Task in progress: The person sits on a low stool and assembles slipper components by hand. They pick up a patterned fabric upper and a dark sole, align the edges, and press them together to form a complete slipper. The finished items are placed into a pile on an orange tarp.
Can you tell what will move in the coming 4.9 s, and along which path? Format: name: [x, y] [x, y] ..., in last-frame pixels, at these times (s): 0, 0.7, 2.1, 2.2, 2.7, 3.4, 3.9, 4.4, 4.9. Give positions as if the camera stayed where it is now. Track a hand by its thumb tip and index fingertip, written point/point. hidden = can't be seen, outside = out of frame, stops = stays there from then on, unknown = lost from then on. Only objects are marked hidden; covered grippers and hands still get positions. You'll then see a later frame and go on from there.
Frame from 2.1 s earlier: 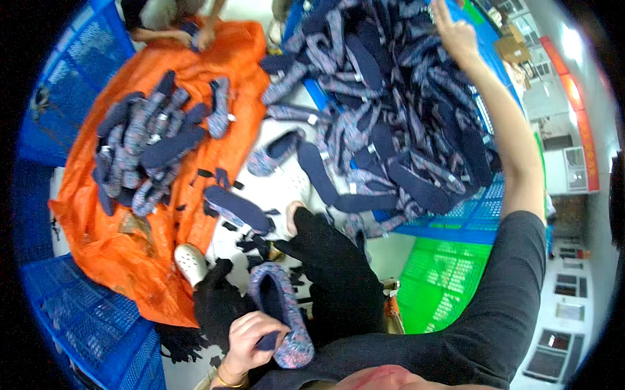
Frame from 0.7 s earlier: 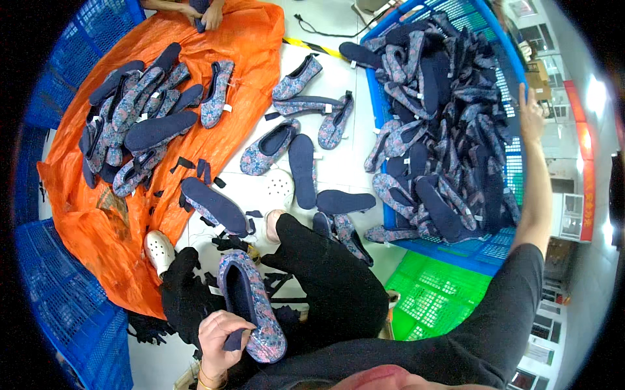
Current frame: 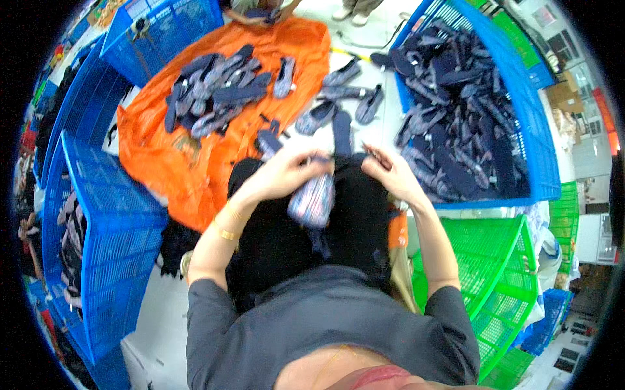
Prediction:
floral slipper with navy sole: [311, 195] [320, 195] [306, 197] [308, 196] [332, 171] [333, 171] [335, 170] [344, 166] [337, 170]
small dark thread snips: [376, 156] [339, 176] [328, 219] [327, 222] [378, 174] [373, 181] [375, 183] [370, 183] [377, 183]
left hand: [324, 169]/[328, 166] [322, 166]/[324, 165] [239, 139]/[230, 118] [285, 177]/[286, 155] [253, 215]/[245, 217] [235, 306]/[231, 295] [247, 313]/[226, 305] [240, 318]/[223, 305] outside
right hand: [365, 161]/[364, 148] [333, 188]/[343, 173] [331, 221]/[333, 181] [331, 223]/[324, 197] [357, 176]/[365, 165] [353, 182]/[361, 169] [356, 183]/[366, 172] [354, 179]/[368, 168] [351, 177]/[367, 167]

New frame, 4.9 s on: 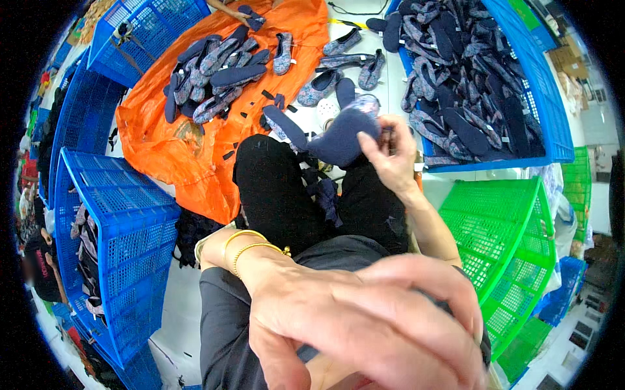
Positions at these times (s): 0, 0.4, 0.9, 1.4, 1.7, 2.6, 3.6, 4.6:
floral slipper with navy sole: [344, 132] [341, 94] [320, 111] [320, 126] [305, 129] [189, 65] [202, 143] [202, 143]
floral slipper with navy sole: [346, 94] [346, 94] [346, 94] [346, 94] [346, 94] [346, 94] [350, 109] [301, 95]
small dark thread snips: [387, 141] [400, 62] [338, 186] [367, 107] [340, 114] [401, 111] hidden hidden
left hand: outside [264, 83]/[267, 70] [277, 86]/[283, 72] [295, 124]/[306, 95] [304, 125]/[296, 87] [163, 73]/[131, 97] [238, 100]/[259, 83] [312, 99]/[320, 90]
right hand: [359, 137]/[375, 126] [372, 62]/[375, 64] [339, 175]/[326, 170] [334, 117]/[333, 99] [309, 127]/[316, 108] [376, 112]/[370, 107] [358, 124]/[367, 129] [342, 132]/[344, 129]

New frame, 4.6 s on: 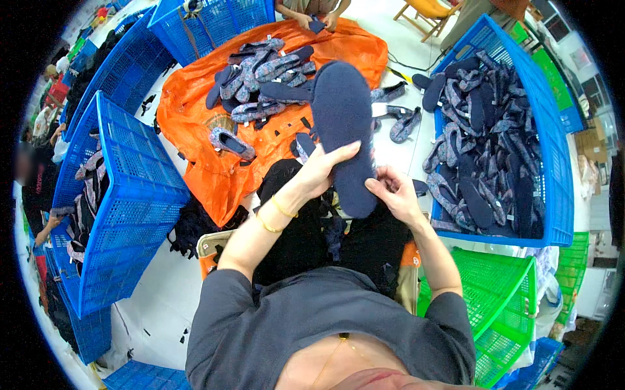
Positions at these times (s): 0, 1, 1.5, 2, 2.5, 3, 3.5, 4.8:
floral slipper with navy sole: [345, 136] [317, 242] [326, 240] [380, 164] [398, 186] [383, 196] [364, 179] [347, 224]
small dark thread snips: hidden hidden hidden [421, 175] [438, 148] [435, 145] hidden [388, 187]
left hand: [356, 145]/[364, 138] [328, 215]/[342, 210] [329, 220]/[344, 213] [356, 179]/[349, 142] [369, 195]/[377, 161] [318, 128]/[316, 129] [352, 196]/[353, 151] [333, 221]/[343, 208]
right hand: [371, 180]/[373, 178] [392, 153]/[387, 148] [363, 178]/[364, 168] [413, 168]/[402, 158] [413, 151]/[410, 150] [413, 149]/[416, 141] [392, 133]/[390, 139] [366, 213]/[366, 195]

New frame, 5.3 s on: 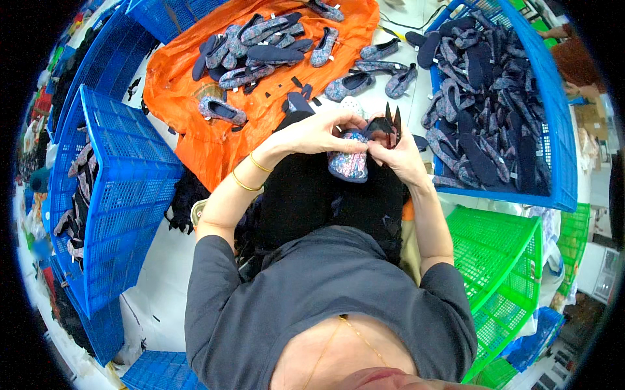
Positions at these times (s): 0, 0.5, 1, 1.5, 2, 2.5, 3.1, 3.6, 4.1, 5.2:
floral slipper with navy sole: hidden hidden hidden hidden hidden [412, 126] [402, 137] [403, 137] [351, 61] [375, 90]
small dark thread snips: [393, 124] [408, 127] [381, 133] [373, 125] [367, 124] hidden hidden hidden hidden [429, 101]
left hand: [359, 151]/[366, 127] [360, 136]/[366, 127] [356, 118]/[357, 113] [351, 113]/[362, 108] [347, 109]/[358, 101] [359, 137]/[358, 136] [293, 87]/[294, 73] [300, 113]/[299, 107] [303, 82]/[305, 72] [306, 105]/[315, 92]
right hand: [368, 146]/[371, 119] [396, 131]/[398, 124] [376, 141]/[381, 130] [363, 134]/[372, 122] [371, 135]/[376, 124] [388, 148]/[387, 141] [405, 142]/[407, 140] [399, 145]/[399, 134] [352, 65]/[352, 65] [399, 92]/[403, 97]

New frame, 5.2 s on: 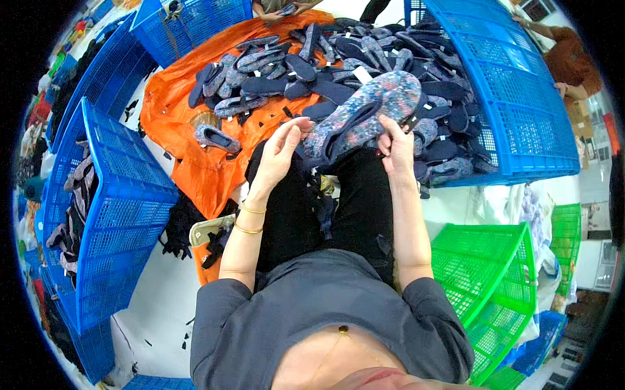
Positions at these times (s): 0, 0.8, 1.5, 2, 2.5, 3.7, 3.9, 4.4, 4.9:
floral slipper with navy sole: [361, 117] [336, 165] [334, 173] [336, 181] [333, 183] [330, 178] [322, 181] [313, 185] [325, 193]
small dark thread snips: [409, 124] [385, 141] [364, 157] [361, 152] [367, 160] [352, 156] [349, 159] [342, 161] [335, 203]
left hand: [300, 132]/[308, 121] [320, 153]/[322, 146] [343, 140]/[342, 141] [352, 149]/[352, 149] [352, 141]/[352, 142] [332, 151]/[336, 142] [330, 154]/[336, 146] [319, 154]/[326, 146] [321, 174]/[319, 159]
right hand: [383, 118]/[386, 122] [346, 135]/[354, 130] [366, 165]/[365, 153] [338, 174]/[341, 152] [340, 166]/[343, 162] [345, 167]/[354, 153] [340, 168]/[350, 155] [330, 170]/[339, 159] [336, 197]/[343, 185]

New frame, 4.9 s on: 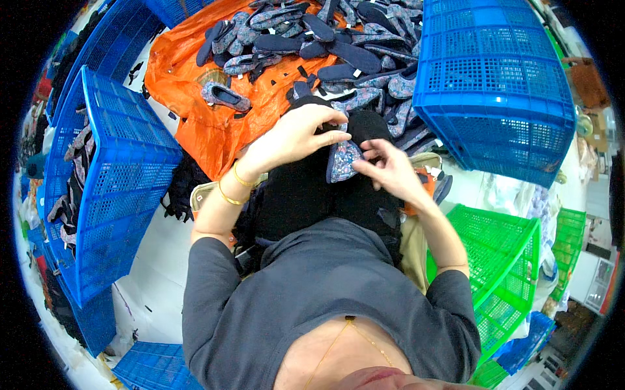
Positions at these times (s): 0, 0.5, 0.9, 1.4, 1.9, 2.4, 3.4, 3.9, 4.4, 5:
floral slipper with navy sole: [344, 158] [334, 138] [328, 157] [332, 164] [315, 157] [320, 161] hidden hidden hidden hidden
floral slipper with navy sole: [403, 86] [403, 86] [403, 86] [403, 86] [403, 86] [403, 86] [403, 86] [398, 53] [330, 35] [331, 62]
small dark thread snips: [357, 170] [344, 220] [375, 143] [364, 136] [383, 135] [372, 138] hidden hidden [367, 87] [360, 104]
left hand: [341, 136]/[340, 119] [323, 146]/[330, 132] [333, 152]/[357, 147] [338, 161]/[352, 166] [334, 162]/[334, 168] [334, 161]/[348, 176] [273, 32]/[277, 32] [297, 54]/[302, 45] [281, 32]/[293, 23] [273, 54]/[291, 54]
right hand: [355, 164]/[363, 151] [351, 204]/[344, 193] [374, 151]/[374, 136] [363, 136]/[369, 129] [382, 141]/[382, 133] [362, 144]/[374, 130] [412, 96]/[412, 101] [394, 61]/[398, 65] [361, 93]/[375, 74] [364, 108]/[373, 93]

